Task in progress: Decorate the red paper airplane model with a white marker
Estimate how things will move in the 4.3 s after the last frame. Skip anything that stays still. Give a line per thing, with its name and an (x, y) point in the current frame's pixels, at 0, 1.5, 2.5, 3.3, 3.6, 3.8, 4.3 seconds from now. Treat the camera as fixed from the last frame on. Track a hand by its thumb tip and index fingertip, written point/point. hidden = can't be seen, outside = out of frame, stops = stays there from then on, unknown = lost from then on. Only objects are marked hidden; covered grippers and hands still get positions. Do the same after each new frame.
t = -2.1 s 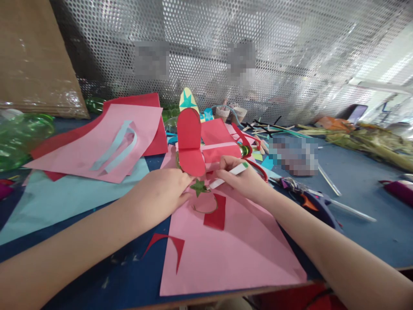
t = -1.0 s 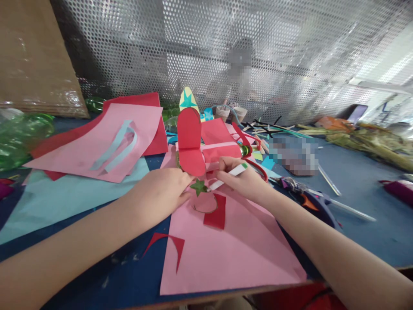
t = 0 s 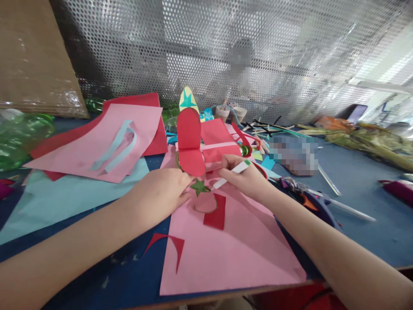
white marker with green end: (231, 174) (229, 176) (229, 176) (229, 175) (249, 157) (260, 150) (262, 146)
left hand: (189, 189)/(188, 190) (187, 191)/(187, 189) (189, 190)/(188, 190) (188, 190)/(188, 189) (185, 190)/(188, 188) (190, 178)/(187, 179) (171, 147)/(170, 129)
right hand: (220, 174)/(229, 176) (217, 175)/(225, 176) (218, 175)/(226, 176) (218, 175)/(227, 177) (241, 144)/(251, 159) (260, 132)/(258, 148) (251, 133)/(254, 139)

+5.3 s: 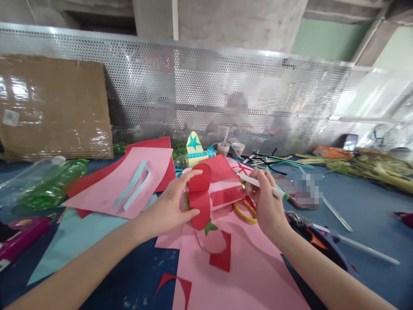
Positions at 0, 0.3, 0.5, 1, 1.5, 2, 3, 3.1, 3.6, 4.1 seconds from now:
white marker with green end: (263, 186) (252, 192) (238, 207) (233, 212) (233, 211) (232, 210) (229, 213) (230, 212) (231, 211) (237, 203)
left hand: (195, 210)/(198, 172) (197, 195)/(185, 157) (195, 195)/(191, 171) (201, 201)/(193, 176) (200, 200)/(197, 189) (200, 210)/(198, 191) (203, 211)/(202, 191) (202, 212)/(203, 192) (203, 214)/(201, 193) (203, 216)/(201, 192)
right hand: (255, 170)/(253, 181) (239, 183)/(243, 191) (227, 197)/(225, 202) (222, 206)/(228, 209) (222, 202)/(228, 209) (222, 201)/(229, 209) (219, 205)/(228, 212) (219, 204)/(229, 212) (220, 204)/(230, 211) (228, 197)/(237, 202)

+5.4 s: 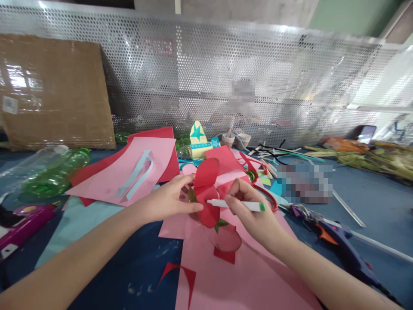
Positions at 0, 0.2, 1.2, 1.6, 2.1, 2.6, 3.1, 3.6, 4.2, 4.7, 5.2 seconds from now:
white marker with green end: (236, 204) (237, 202) (243, 197) (245, 200) (244, 200) (236, 203) (239, 194) stops
right hand: (226, 197)/(236, 205) (226, 195)/(237, 203) (233, 192)/(242, 196) (235, 196)/(245, 198) (234, 198)/(242, 200) (223, 196)/(233, 202) (228, 187)/(237, 194) stops

